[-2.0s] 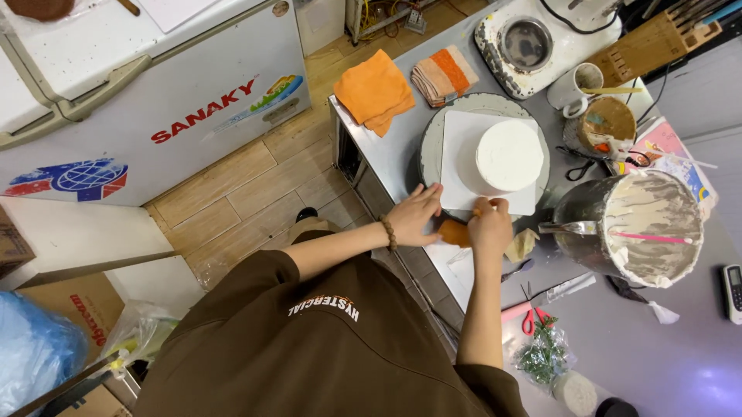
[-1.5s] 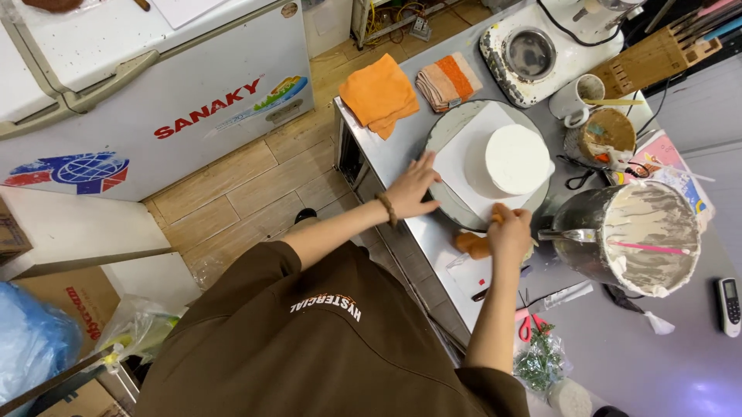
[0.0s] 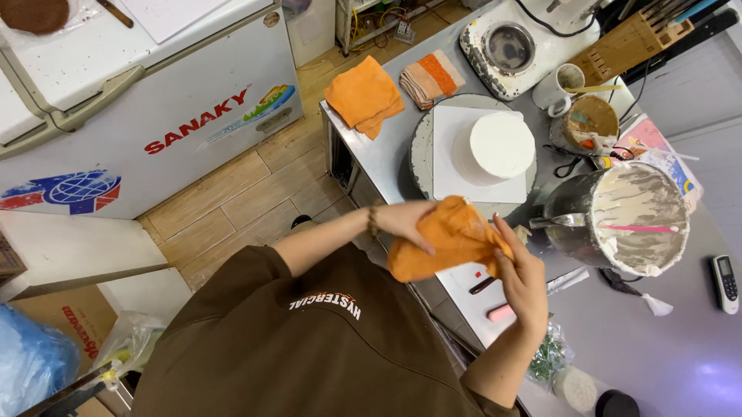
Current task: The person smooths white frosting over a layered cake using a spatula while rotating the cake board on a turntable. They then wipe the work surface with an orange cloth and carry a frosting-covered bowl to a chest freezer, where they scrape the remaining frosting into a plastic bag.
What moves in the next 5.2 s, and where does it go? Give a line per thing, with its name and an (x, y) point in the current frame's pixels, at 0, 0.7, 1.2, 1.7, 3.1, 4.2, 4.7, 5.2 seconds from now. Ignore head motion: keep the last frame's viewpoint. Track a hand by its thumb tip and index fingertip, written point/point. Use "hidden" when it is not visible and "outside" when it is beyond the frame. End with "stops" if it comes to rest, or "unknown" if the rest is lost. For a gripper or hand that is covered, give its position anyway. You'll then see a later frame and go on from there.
orange wiping cloth: (450, 239) (408, 227) (432, 199) (420, 219) (454, 253) (474, 209) (452, 227) (478, 239)
white frosted cake on square board: (496, 148) (496, 148) (496, 148) (496, 148) (496, 148) (470, 151) (466, 146) (491, 151)
round gray cake turntable: (473, 156) (473, 156) (473, 156) (473, 156) (471, 162) (457, 164) (455, 158) (480, 160)
left hand: (430, 255)/(453, 215) (413, 196)/(428, 168) (360, 174)/(331, 175) (370, 184)/(368, 174) (423, 234)/(443, 211) (405, 199)/(409, 167) (414, 230)/(414, 192) (432, 201)/(429, 175)
right hand: (498, 252)/(497, 219) (446, 277)/(443, 253) (527, 245)/(536, 257) (528, 269)/(492, 255) (479, 232)/(484, 229) (471, 211)/(475, 200) (461, 201)/(461, 190) (495, 210)/(495, 198)

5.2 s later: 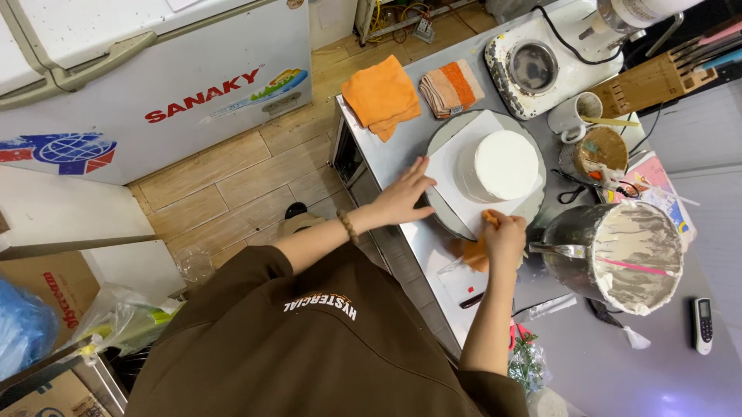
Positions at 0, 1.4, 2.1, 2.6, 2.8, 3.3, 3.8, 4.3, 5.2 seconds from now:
orange wiping cloth: (473, 249) (457, 242) (403, 229) (398, 200) (351, 197) (296, 177) (323, 186) (359, 172) (368, 199)
white frosted cake on square board: (500, 168) (498, 170) (485, 201) stops
round gray cake turntable: (483, 174) (479, 168) (466, 201) stops
left hand: (432, 210)/(431, 184) (428, 226)/(419, 205) (389, 223)/(389, 225) (388, 203)/(390, 202) (351, 191)/(353, 185) (272, 166)/(303, 162) (305, 162)/(330, 153) (329, 155)/(358, 149) (348, 204)/(363, 177)
right hand: (492, 222)/(492, 211) (476, 219)/(476, 207) (446, 231)/(449, 223) (398, 223)/(396, 213) (349, 218)/(349, 211) (337, 200)/(318, 174) (406, 176)/(391, 136) (408, 191)/(396, 160) (397, 188)/(399, 179)

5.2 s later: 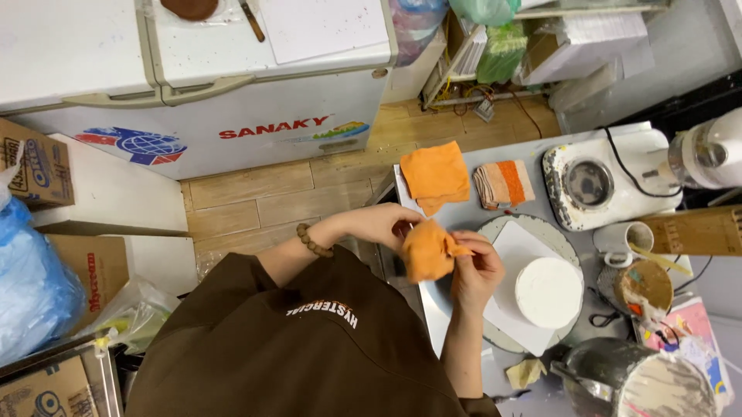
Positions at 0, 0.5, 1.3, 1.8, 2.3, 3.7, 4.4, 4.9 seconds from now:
orange wiping cloth: (429, 250) (429, 189) (344, 142) (364, 152) (351, 160) (339, 156) (353, 198) (425, 210)
left hand: (407, 249)/(431, 226) (359, 167)/(359, 162) (304, 116)/(301, 78) (312, 138)/(322, 129) (318, 89)/(324, 113) (343, 186)/(340, 181) (356, 190)/(359, 167) (412, 225)/(420, 211)
right hand: (463, 250)/(467, 241) (526, 208)/(526, 207) (386, 168)/(405, 139) (422, 171)/(431, 155) (438, 180)/(435, 185) (375, 182)/(347, 163) (370, 203)/(373, 195) (429, 222)/(451, 217)

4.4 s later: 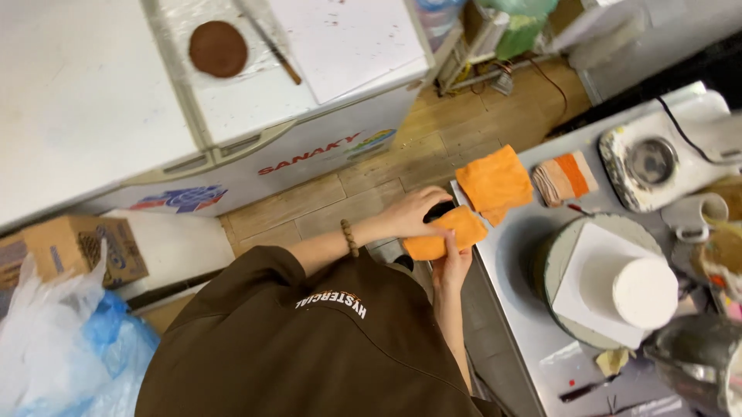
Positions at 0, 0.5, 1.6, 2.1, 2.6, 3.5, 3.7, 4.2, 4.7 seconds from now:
orange wiping cloth: (445, 233) (506, 235) (465, 299) hidden hidden hidden hidden hidden hidden
white chest freezer lid: (83, 95) (83, 95) (83, 95) outside outside (41, 64) stops
frosting-smeared piping bag with cuffed top: hidden hidden hidden hidden hidden outside outside outside (29, 305)
left hand: (447, 224)/(448, 201) (493, 249)/(496, 232) (271, 234)/(268, 219) (218, 244)/(205, 239) (91, 151)/(70, 158) outside outside (76, 351)/(17, 350) (29, 358)/outside
right hand: (454, 232)/(454, 223) (509, 244)/(528, 237) unknown

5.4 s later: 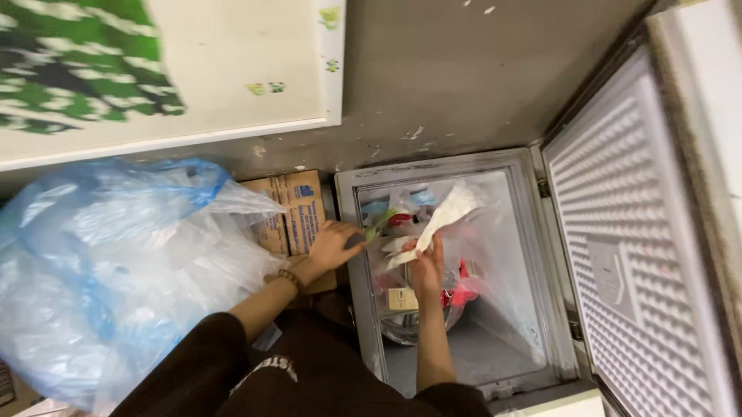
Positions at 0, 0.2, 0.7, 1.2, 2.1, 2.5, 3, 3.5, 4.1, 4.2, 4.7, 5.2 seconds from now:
frosting-smeared piping bag with cuffed top: (441, 220) (422, 261) outside outside (403, 406) outside outside outside (319, 343) (310, 326) (257, 387) (254, 412)
long clear piping bag with white frosting: (487, 266) (487, 266) (487, 266) (487, 266) (487, 266) (487, 266) (487, 266) (487, 266) (487, 266) (487, 266) (447, 293) (437, 278)
left hand: (365, 245)/(363, 233) (399, 257)/(404, 234) (400, 367)/(415, 344) (419, 337)/(425, 315) (387, 273)/(397, 267) (385, 293)/(405, 297) (284, 280)/(326, 277) (221, 294)/(264, 293) (212, 284)/(248, 275) (144, 268)/(181, 257) (172, 236)/(206, 223) (316, 262)/(334, 247)
right hand: (419, 252)/(430, 232) (400, 286)/(414, 257) (417, 344)/(442, 322) (429, 338)/(454, 305) (459, 334)/(450, 323) (502, 346)/(481, 316) (450, 336)/(424, 303) (407, 328)/(354, 300) (411, 291)/(392, 281) (426, 289)/(413, 292) (445, 278)/(452, 272) (426, 275)/(425, 274)

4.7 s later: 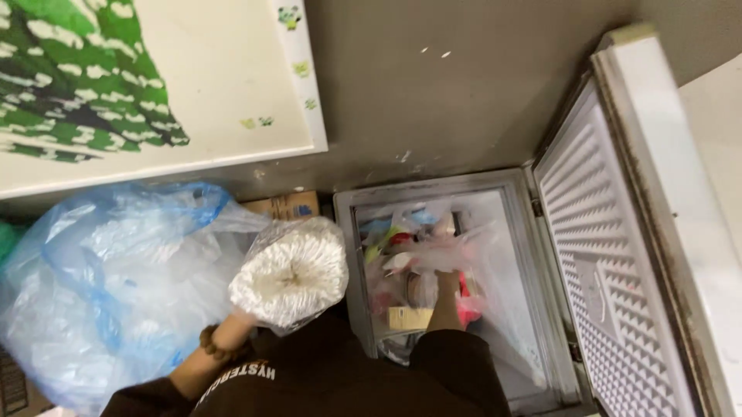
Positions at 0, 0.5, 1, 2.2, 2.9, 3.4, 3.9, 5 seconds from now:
frosting-smeared piping bag with cuffed top: (291, 276) (293, 270) (337, 200) (440, 253) (428, 248) (435, 217) (438, 250) (431, 259)
long clear piping bag with white frosting: (446, 253) (437, 244) (474, 257) (558, 256) (450, 416) (566, 295) (603, 256) (498, 316)
left hand: (223, 179)/(247, 170) (331, 208)/(345, 197) (354, 219)/(363, 210) (440, 283)/(460, 284) (425, 313)/(446, 296) (430, 241)/(441, 229) (427, 271)/(443, 247) (443, 287)/(464, 252)
right hand: (446, 247)/(452, 241) (429, 247)/(428, 246) (566, 255)/(561, 251) (683, 284)/(678, 249) unknown

